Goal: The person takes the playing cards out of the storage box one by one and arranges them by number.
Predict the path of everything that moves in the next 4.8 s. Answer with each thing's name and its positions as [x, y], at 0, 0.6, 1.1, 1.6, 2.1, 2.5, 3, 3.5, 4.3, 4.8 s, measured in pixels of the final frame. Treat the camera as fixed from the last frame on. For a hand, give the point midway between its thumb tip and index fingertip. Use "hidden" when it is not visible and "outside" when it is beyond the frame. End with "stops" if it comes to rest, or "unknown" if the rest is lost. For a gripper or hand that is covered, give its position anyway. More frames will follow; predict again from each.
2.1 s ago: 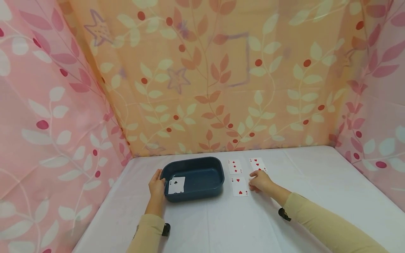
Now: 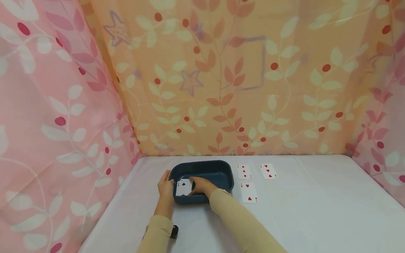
two of clubs playing card: [184, 188] [184, 188] [183, 187] [185, 182] [194, 178] [200, 177] [207, 177] [213, 176] [223, 178] [231, 179]
right hand: [188, 188] [188, 190] [186, 188] [188, 177] [198, 173] [204, 173] [212, 173] [218, 173] [228, 174] [236, 175]

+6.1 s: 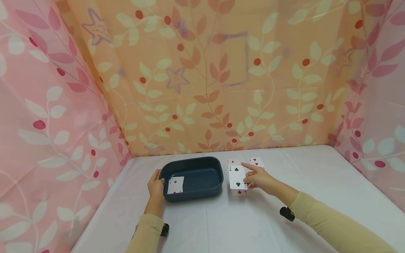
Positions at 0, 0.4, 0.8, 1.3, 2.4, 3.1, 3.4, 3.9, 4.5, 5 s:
two of clubs playing card: [237, 177] [241, 178] [245, 179] [250, 181] [263, 184] [268, 186] stops
right hand: [242, 173] [246, 174] [250, 175] [254, 177] [269, 183] [274, 183] [274, 184] [274, 185] [274, 183] [255, 176]

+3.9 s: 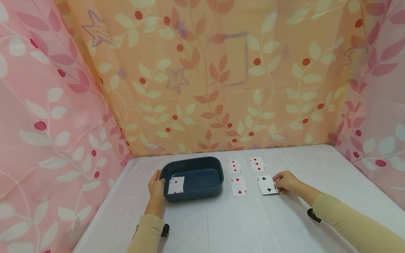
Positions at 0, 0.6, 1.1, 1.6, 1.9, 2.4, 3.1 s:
right hand: [275, 185] [275, 183] [256, 176] [243, 174] [236, 174] [224, 171] [204, 172]

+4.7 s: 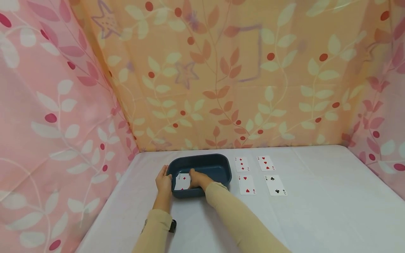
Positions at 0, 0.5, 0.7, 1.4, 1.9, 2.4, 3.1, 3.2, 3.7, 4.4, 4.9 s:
two of diamonds playing card: hidden [183, 181] [183, 181] [200, 172] [213, 171] [221, 172] [232, 173] [234, 173] [245, 174] [258, 175] [268, 177]

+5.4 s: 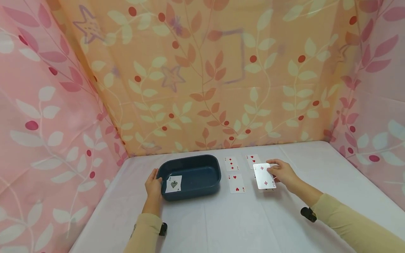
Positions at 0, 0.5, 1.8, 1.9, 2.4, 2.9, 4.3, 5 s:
two of diamonds playing card: [265, 176] [271, 178] [288, 178] stops
right hand: [268, 167] [275, 168] [292, 170] [293, 170] [295, 169] [299, 169] [244, 164] [225, 165]

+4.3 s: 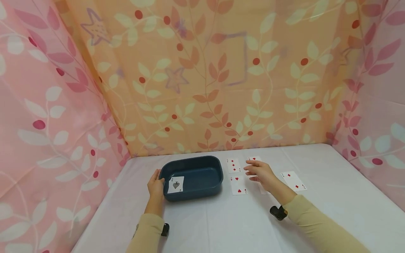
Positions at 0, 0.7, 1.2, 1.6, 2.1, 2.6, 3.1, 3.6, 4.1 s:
ace of spades playing card: [176, 185] [176, 185] [176, 185] [176, 185] [176, 184] [177, 185] [175, 182] [184, 174] [198, 175]
right hand: [246, 165] [227, 166] [208, 168] [189, 174] [178, 183] [180, 187] [178, 176] [189, 168] [203, 169]

